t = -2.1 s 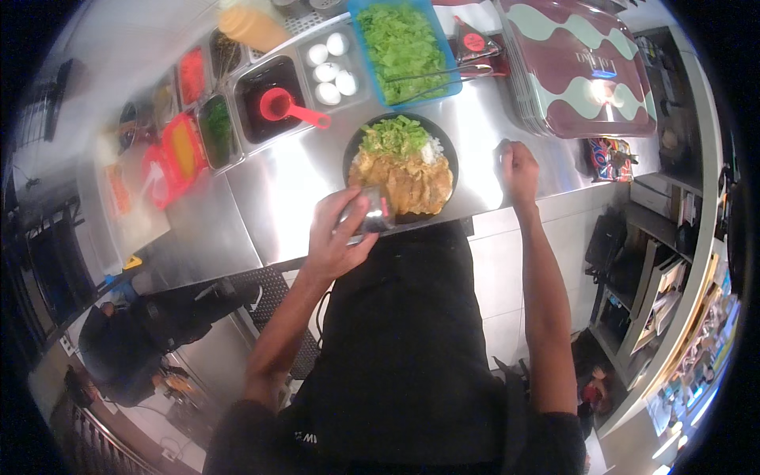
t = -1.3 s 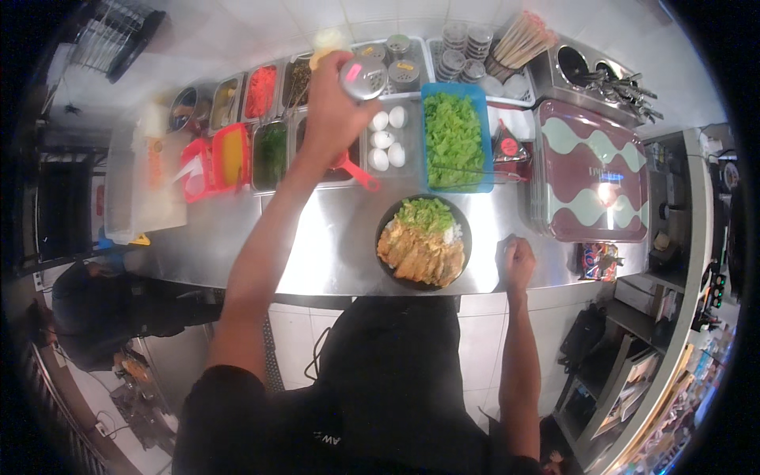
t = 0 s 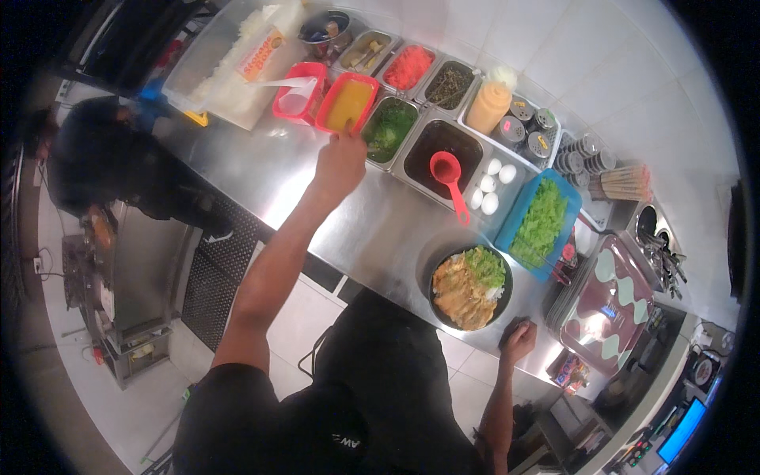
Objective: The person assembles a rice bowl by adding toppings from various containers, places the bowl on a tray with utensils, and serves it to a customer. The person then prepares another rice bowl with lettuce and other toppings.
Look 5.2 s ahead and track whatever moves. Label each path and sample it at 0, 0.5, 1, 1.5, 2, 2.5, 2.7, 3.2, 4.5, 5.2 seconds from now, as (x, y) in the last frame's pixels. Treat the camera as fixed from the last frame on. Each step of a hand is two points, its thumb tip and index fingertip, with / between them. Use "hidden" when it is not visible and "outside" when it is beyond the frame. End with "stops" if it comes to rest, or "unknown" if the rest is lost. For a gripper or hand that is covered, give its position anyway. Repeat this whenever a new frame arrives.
small metal tongs: (370, 145) (375, 149) (377, 132) (378, 139) (382, 126) (380, 131) (376, 123) (390, 108) (384, 127) (376, 135)
left hand: (354, 155)/(352, 144) (356, 155)/(357, 148) (359, 146)/(361, 137) (362, 149)/(362, 142) (370, 130)/(369, 124) (368, 131)/(365, 128) (365, 125)/(361, 123) (380, 122)/(370, 119) (365, 128)/(366, 121) (362, 151)/(364, 146)

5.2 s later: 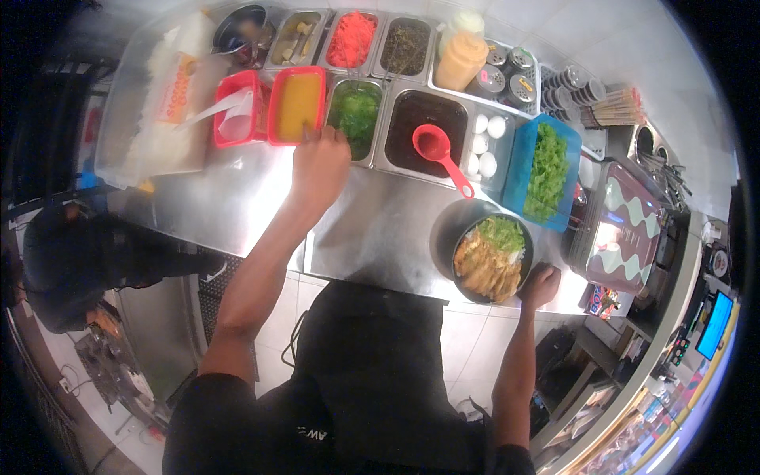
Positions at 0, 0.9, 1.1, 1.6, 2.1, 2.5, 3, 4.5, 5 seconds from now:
small metal tongs: (342, 128) (351, 122) (350, 127) (355, 108) (349, 99) (343, 134) (345, 121) (346, 101) (345, 129)
left hand: (332, 152)/(333, 146) (337, 119)/(340, 117) (335, 124)/(336, 121) (337, 112)/(340, 105) (325, 114)/(322, 116) (329, 130)/(327, 130) (330, 127)/(331, 121) (334, 127)/(330, 124) (331, 125)/(325, 119)

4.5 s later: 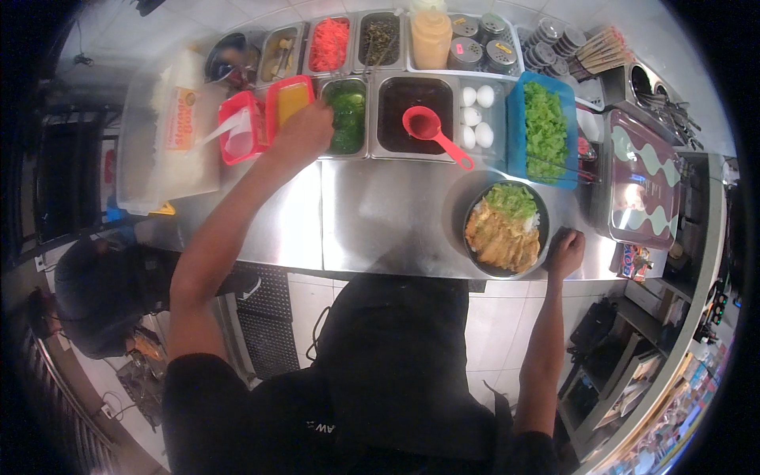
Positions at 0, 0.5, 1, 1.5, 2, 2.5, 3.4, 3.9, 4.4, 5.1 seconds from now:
small metal tongs: (332, 102) (336, 128) (328, 132) (328, 134) (327, 105) (318, 108) (457, 226) (495, 239) (352, 119) (336, 103)
left hand: (326, 128)/(322, 126) (321, 127)/(316, 123) (316, 139)/(315, 131) (316, 143)/(315, 133) (312, 115)/(309, 106) (304, 120)/(306, 110) (426, 231)/(444, 218) (464, 242)/(488, 233) (328, 130)/(330, 114) (324, 116)/(321, 110)

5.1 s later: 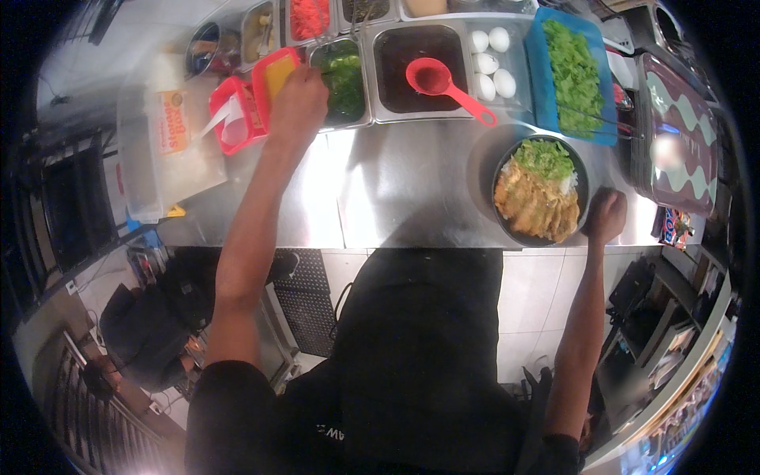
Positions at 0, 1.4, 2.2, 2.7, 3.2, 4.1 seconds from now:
small metal tongs: (329, 69) (523, 216) (335, 104) (321, 64) (314, 67) (322, 76)
left hand: (318, 85)/(314, 79) (500, 226)/(522, 215) (321, 121)/(324, 98) (314, 82)/(309, 70) (300, 87)/(299, 73) (314, 86)/(310, 77)

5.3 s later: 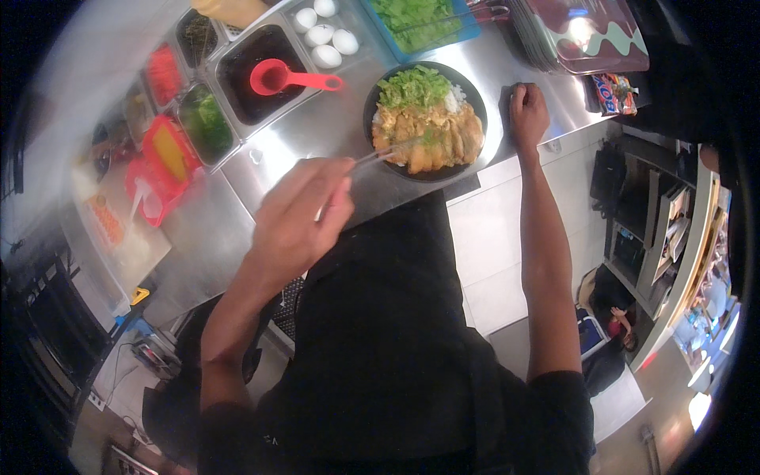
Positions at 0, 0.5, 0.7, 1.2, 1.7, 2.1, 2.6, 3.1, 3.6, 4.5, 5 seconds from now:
small metal tongs: (378, 156) (404, 163) (391, 175) (201, 139) hidden hidden hidden hidden hidden hidden hidden
black bowl of rice, cutlet and lettuce: (425, 120) (425, 120) (425, 120) (425, 120) (427, 119) (494, 113) (601, 16) (596, 11) (596, 11) (598, 1) (612, 2)
maroon tray with green wave pattern: (591, 30) (591, 30) (591, 30) (591, 30) (591, 30) (591, 30) (591, 30) (591, 30) (584, 3) (558, 4) (558, 4)
pinch of chopped green onion: (430, 138) (615, 12) stops
left hand: (340, 185)/(344, 163) (383, 185)/(388, 163) (374, 195)/(379, 171) (213, 151)/(198, 151) (376, 148)/(382, 136) (441, 156)/(438, 139) (591, 4)/(589, 15) (571, 16)/(550, 6) (534, 45)/(512, 19) (589, 16)/(573, 4) outside
right hand: (522, 87)/(520, 90) (521, 88)/(521, 90) (521, 86)/(521, 89) (510, 102)/(492, 91) (489, 102)/(470, 94) (562, 78)/(524, 77) (635, 20)/(611, 14) (643, 41)/(642, 33) (629, 51)/(621, 47) (628, 22)/(617, 11) (642, 74)/(637, 59)

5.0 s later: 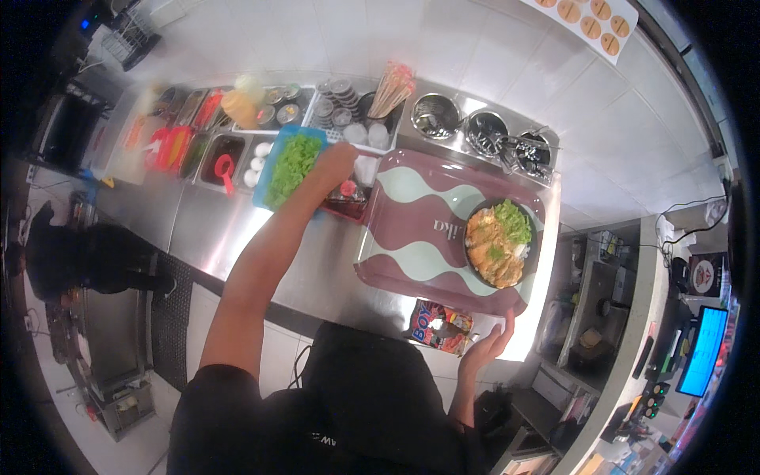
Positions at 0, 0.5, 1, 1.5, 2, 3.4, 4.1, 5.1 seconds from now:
white paper napkin: (367, 170) (367, 170) (367, 170) (363, 171) (363, 170) (420, 183) stops
left hand: (348, 160)/(350, 157) (361, 198)/(362, 175) (350, 214)/(364, 189) (356, 196)/(363, 184) (358, 191)/(360, 187) (431, 211)/(434, 193) (431, 135)/(430, 131) (383, 234)/(389, 235)
right hand: (500, 326)/(509, 311) (484, 369)/(494, 358) (486, 362)/(495, 352) (478, 366)/(486, 356) (482, 369)/(488, 360) (486, 381)/(491, 373) (492, 387)/(496, 380) (533, 142)/(535, 142)

